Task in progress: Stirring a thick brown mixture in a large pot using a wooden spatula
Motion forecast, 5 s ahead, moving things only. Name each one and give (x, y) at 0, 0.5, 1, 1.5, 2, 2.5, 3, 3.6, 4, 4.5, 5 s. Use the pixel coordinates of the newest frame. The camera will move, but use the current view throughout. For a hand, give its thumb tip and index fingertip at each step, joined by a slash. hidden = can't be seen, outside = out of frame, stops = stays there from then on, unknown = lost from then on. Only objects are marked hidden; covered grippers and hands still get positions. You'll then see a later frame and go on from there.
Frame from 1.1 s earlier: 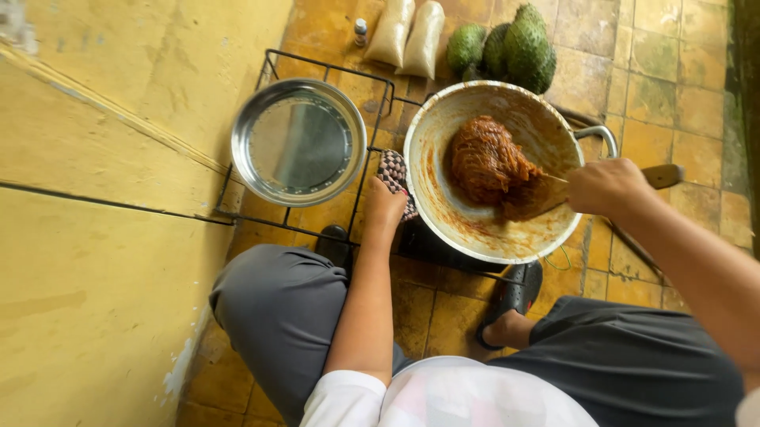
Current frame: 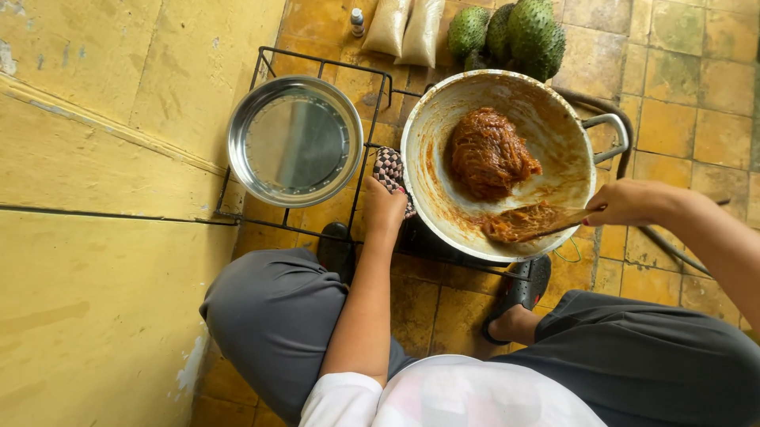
wooden spatula: (570, 218) (477, 188) (514, 218) (533, 226) (569, 222) (611, 200) (563, 225) (544, 223) (466, 184) (507, 219) (541, 160)
right hand: (584, 222)/(586, 220) (484, 201)/(490, 209) (523, 211)/(499, 228) (533, 221)/(525, 245) (579, 227)/(580, 253) (623, 204)/(638, 209) (568, 225)/(580, 225) (556, 230)/(558, 221) (468, 193)/(470, 202) (518, 213)/(492, 226) (548, 175)/(533, 184)

